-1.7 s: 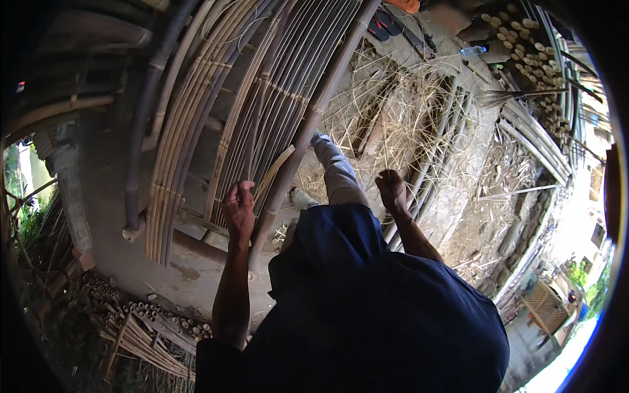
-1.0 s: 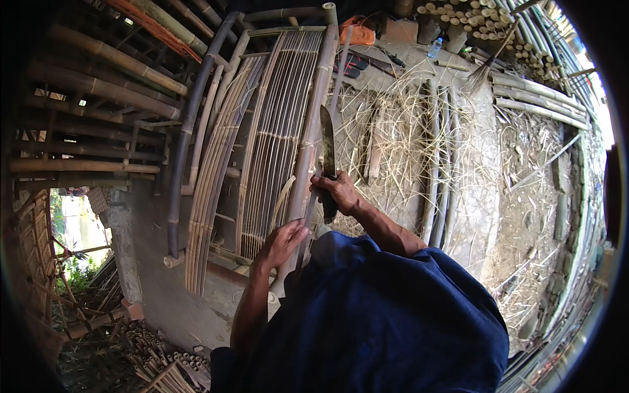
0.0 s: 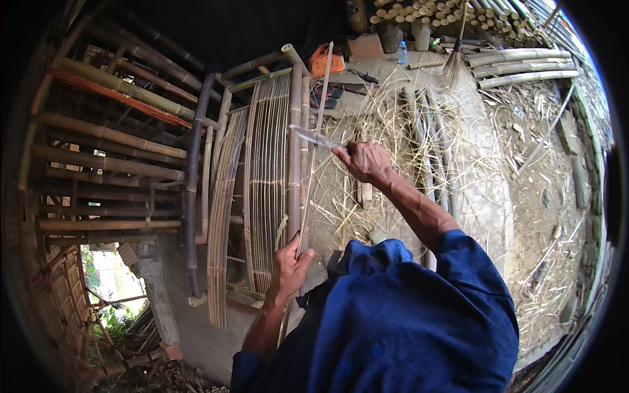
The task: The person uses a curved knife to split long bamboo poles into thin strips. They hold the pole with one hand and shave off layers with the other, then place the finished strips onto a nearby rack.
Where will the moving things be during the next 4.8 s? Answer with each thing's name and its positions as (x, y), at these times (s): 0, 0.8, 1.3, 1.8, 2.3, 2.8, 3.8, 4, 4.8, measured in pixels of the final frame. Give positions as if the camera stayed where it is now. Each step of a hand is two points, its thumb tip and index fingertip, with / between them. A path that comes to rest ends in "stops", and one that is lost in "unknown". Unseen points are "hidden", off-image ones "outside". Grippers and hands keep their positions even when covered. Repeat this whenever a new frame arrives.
curved knife: (320, 140) (417, 32) (286, 200) (301, 136) (362, 47) (367, 45) (375, 43) (421, 19) (360, 64)
long thin bamboo strip: (308, 192) (327, 176) (289, 166) (289, 175) (329, 172) (292, 190) (337, 173) (331, 174) (335, 182)
left hand: (312, 248)/(306, 226) (287, 325)/(288, 312) (309, 187)/(285, 168) (300, 239)/(284, 210) (303, 320)/(293, 292) (298, 235)/(297, 219) (303, 320)/(299, 296) (296, 331)/(296, 318) (317, 297)/(307, 269)
right hand: (335, 149)/(354, 157) (426, 41)/(438, 63) (309, 214)/(325, 203) (318, 147)/(340, 151) (377, 58)/(387, 71) (335, 146)/(351, 154) (388, 54)/(405, 72) (429, 31)/(442, 55) (376, 78)/(387, 96)

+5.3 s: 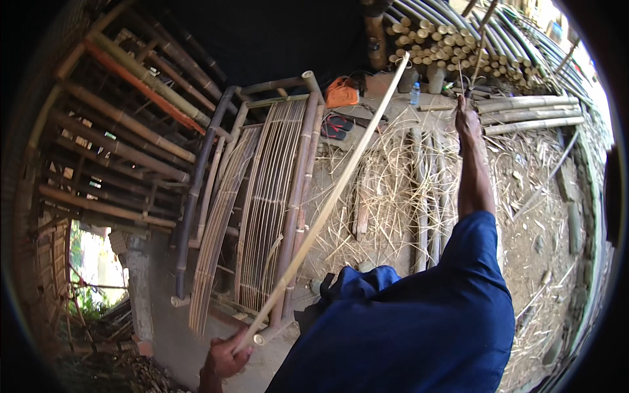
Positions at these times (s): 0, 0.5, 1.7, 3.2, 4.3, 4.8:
curved knife: (462, 84) (328, 197) (308, 161) (322, 174) (329, 195) (335, 155)
long thin bamboo strip: (329, 206) (226, 234) (302, 207) (318, 200) (319, 230) (311, 226)
left hand: (248, 348)/(244, 326) (253, 221)/(253, 206) (309, 257)/(305, 229) (318, 230)/(322, 216) (309, 235)/(324, 245) (313, 255)/(312, 253)
right hand: (461, 95)/(461, 118) (319, 211)/(317, 222) (325, 173)/(343, 183) (338, 183)/(357, 181) (319, 215)/(324, 225) (342, 175)/(364, 174)

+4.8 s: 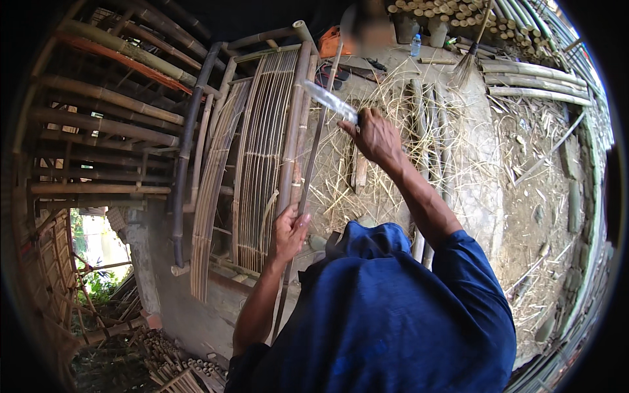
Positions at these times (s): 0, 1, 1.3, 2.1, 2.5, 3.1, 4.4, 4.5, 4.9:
curved knife: (332, 102) (355, 68) (358, 89) (338, 74) (404, 18) (348, 118) (368, 42) (363, 47) (485, 17)
long thin bamboo strip: (307, 182) (322, 160) (334, 154) (321, 148) (339, 135) (330, 171) (338, 159) (335, 152) (320, 143)
left hand: (310, 214)/(310, 211) (307, 273)/(298, 244) (309, 244)/(304, 220) (308, 214)/(304, 190) (277, 284)/(276, 262) (311, 206)/(324, 216) (293, 298)/(292, 278) (284, 306)/(286, 290) (250, 321)/(260, 318)
right hand: (341, 124)/(366, 124) (366, 77)/(375, 105) (343, 104)/(340, 114) (354, 91)/(369, 108) (413, 38)/(418, 62) (331, 140)/(335, 151) (381, 56)/(396, 77) (384, 56)/(401, 74) (487, 30)/(492, 52)

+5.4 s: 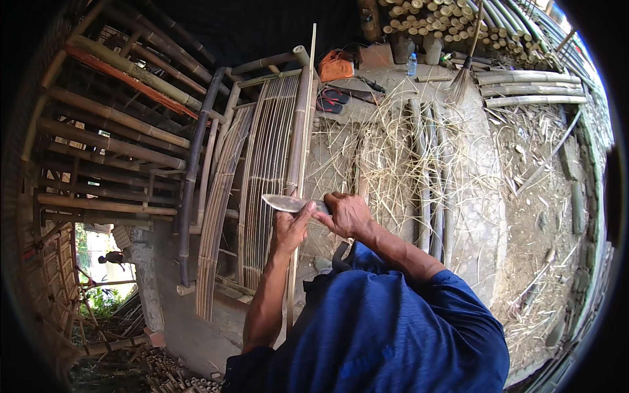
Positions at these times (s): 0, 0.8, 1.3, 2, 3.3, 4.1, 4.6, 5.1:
curved knife: (293, 204) (371, 93) (309, 163) (402, 70) (200, 177) (218, 150) (249, 63) (239, 69)
long thin bamboo strip: (301, 177) (337, 187) (317, 173) (321, 182) hidden (212, 156) (242, 175) (228, 170)
left hand: (310, 203)/(307, 194) (302, 291)/(304, 272) (315, 197)/(318, 188) (274, 286)/(275, 271) unknown
right hand: (313, 215)/(332, 206) (355, 101)/(353, 110) (329, 168)/(349, 165) (415, 95)/(429, 110) (197, 195)/(207, 203) (211, 158)/(216, 164) (237, 68)/(247, 73) (232, 81)/(236, 83)

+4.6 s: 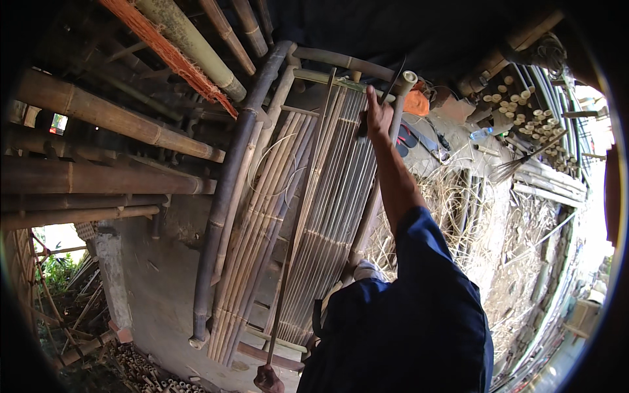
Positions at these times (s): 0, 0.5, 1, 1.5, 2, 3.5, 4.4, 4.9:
curved knife: (387, 90) (371, 93) (440, 138) (486, 175) (481, 194) (323, 152) (332, 155) (399, 181)
long thin bamboo strip: (297, 226) (324, 244) (324, 333) (338, 268) (334, 254) (317, 218) (320, 216) (328, 214)
left hand: (270, 368)/(269, 368) (294, 389)/(291, 386) (307, 376)/(310, 379) (332, 316)/(326, 312) (330, 292)/(325, 290) (292, 263)/(293, 273) (298, 259)/(293, 260) (295, 246)/(289, 251)
right hand: (370, 89)/(368, 97) (351, 107)/(351, 109) (427, 148)/(427, 143) (464, 182)/(448, 180) (451, 194)/(443, 208) (317, 159)/(318, 166) (323, 157)/(327, 164) (395, 190)/(406, 176)

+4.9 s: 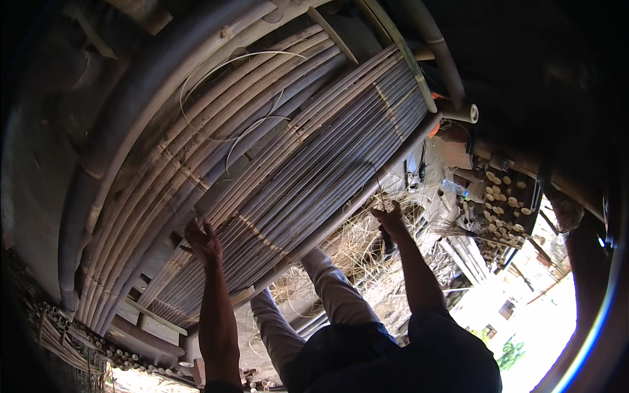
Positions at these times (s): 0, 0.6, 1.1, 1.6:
curved knife: (381, 201) (391, 200) (399, 199) hidden
left hand: (207, 220)/(195, 219) (205, 219)/(195, 219) (166, 262)/(167, 257) (131, 281)/(139, 269)
right hand: (373, 211)/(389, 199) (394, 66)/(385, 48) (395, 224)/(405, 212) (339, 356)/(345, 358)

